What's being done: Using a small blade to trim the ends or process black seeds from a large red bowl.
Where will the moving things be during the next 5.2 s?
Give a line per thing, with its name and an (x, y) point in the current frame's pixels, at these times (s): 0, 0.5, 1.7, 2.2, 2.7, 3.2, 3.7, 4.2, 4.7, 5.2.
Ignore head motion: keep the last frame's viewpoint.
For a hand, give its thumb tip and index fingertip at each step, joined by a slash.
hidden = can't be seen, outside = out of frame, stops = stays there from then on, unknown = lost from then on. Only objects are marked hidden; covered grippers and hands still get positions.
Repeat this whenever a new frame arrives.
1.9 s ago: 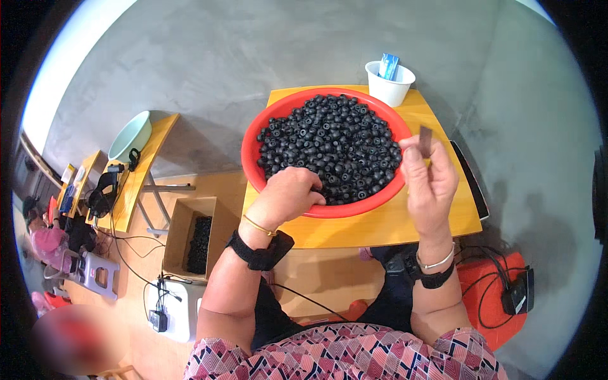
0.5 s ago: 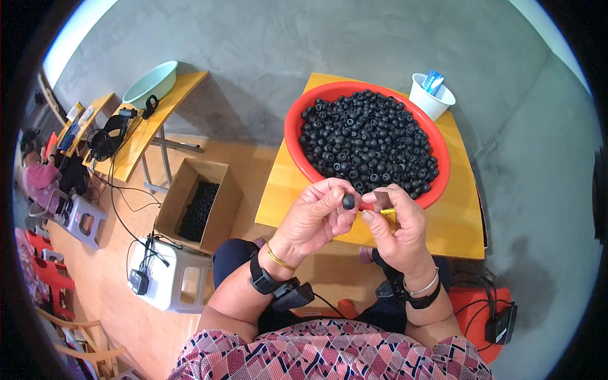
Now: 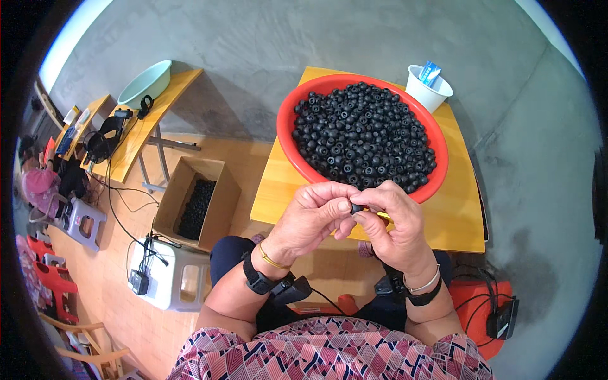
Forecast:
small blade with yellow handle: (382, 215) (381, 224) (378, 204) (364, 211) (361, 211) (359, 214) (363, 206) (359, 208) stops
left hand: (345, 199)/(359, 196) (346, 203)/(359, 195) (342, 206)/(361, 202) (343, 208)/(361, 204) (344, 211)/(362, 207) (345, 212)/(360, 207) (338, 207)/(356, 201) stops
right hand: (358, 214)/(360, 197) (358, 217)/(360, 202) (380, 214)/(373, 221) (371, 219)/(371, 225) (370, 219)/(371, 226) (366, 221)/(371, 227) (368, 215)/(362, 228) (367, 215)/(365, 226) stops

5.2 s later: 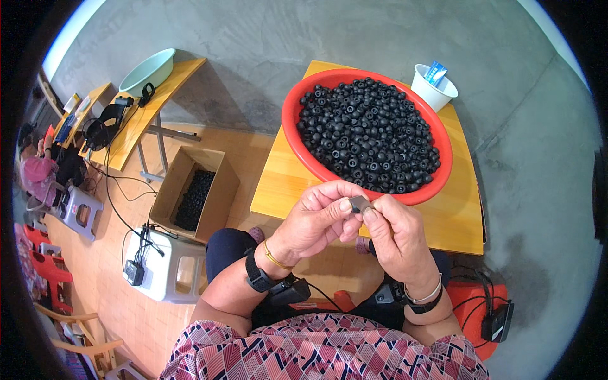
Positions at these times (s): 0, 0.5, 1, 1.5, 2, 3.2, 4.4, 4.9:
small blade with yellow handle: (362, 204) (364, 201) (364, 202) (360, 207) (381, 216) (367, 201) (372, 196) (367, 199)
right hand: (371, 212)/(372, 221) (372, 208)/(372, 219) (371, 209)/(372, 219) (364, 217)/(365, 219) (365, 214)/(369, 202) (374, 207)/(369, 217) (378, 204)/(377, 213) (374, 205)/(375, 215)

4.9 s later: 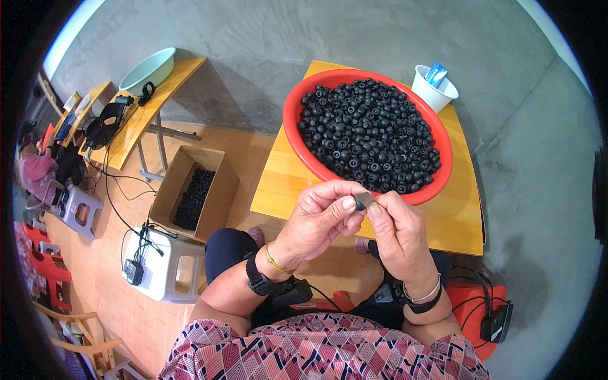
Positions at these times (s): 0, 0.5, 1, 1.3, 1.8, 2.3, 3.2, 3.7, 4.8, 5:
small blade with yellow handle: (367, 200) (391, 198) (464, 191) (527, 195) (474, 153) (429, 158) (380, 193) (386, 200) (384, 223) (388, 197)
round black seed: (359, 203) (359, 200) (461, 186) hidden hidden hidden hidden hidden hidden hidden
round black seed: hidden hidden hidden hidden hidden (360, 156) (355, 195) (352, 199) (350, 199) (346, 206)
left hand: (350, 201)/(364, 190) (351, 198)/(368, 189) (359, 210)/(367, 193) (332, 168)/(338, 161) (337, 158)/(339, 144) (354, 163)/(360, 155) (354, 205)/(360, 185) (350, 209)/(359, 191) (343, 198)/(360, 187) (335, 206)/(358, 200)
right hand: (374, 206)/(374, 216) (376, 207)/(380, 198) (458, 192)/(463, 182) (521, 191)/(530, 189) (472, 159)/(457, 156) (426, 168)/(412, 169) (371, 198)/(372, 189) (369, 204)/(374, 192) (359, 217)/(364, 207) (382, 204)/(382, 198)

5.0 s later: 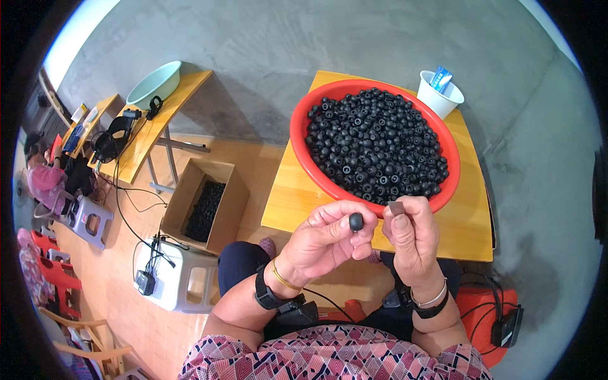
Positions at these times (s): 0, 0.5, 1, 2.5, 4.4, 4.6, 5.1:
small blade with yellow handle: (397, 210) (374, 223) (373, 221) (391, 225) (372, 221) stops
right hand: (392, 218)/(391, 211) (382, 229)/(380, 226) (379, 227)/(373, 229) (371, 240)/(375, 225) (380, 227)/(376, 234) stops

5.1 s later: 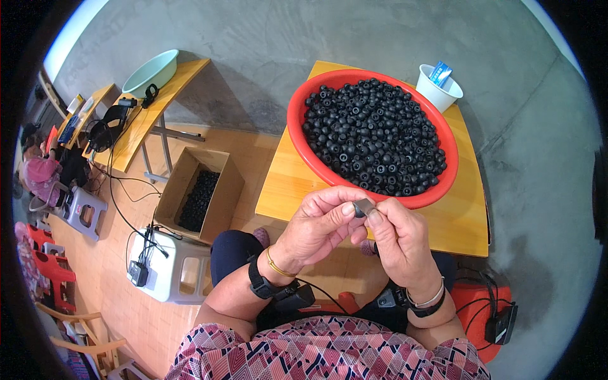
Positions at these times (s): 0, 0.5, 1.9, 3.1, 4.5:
small blade with yellow handle: (366, 207) (365, 206) (369, 204) (389, 208) (377, 202)
right hand: (374, 214)/(369, 222) (373, 211)/(369, 223) (374, 211)/(372, 225) (369, 217)/(375, 201) (384, 208)/(378, 213)

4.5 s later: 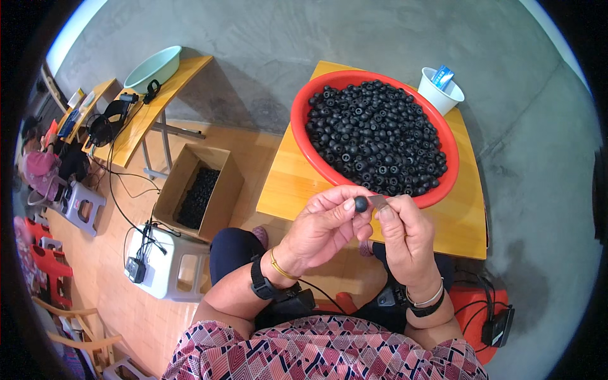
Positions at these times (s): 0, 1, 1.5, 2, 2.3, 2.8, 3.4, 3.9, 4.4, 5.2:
small blade with yellow handle: (379, 202) (371, 202) (370, 201) (365, 205) (361, 208) (386, 216) (386, 225) (387, 198) (373, 201) (370, 204)

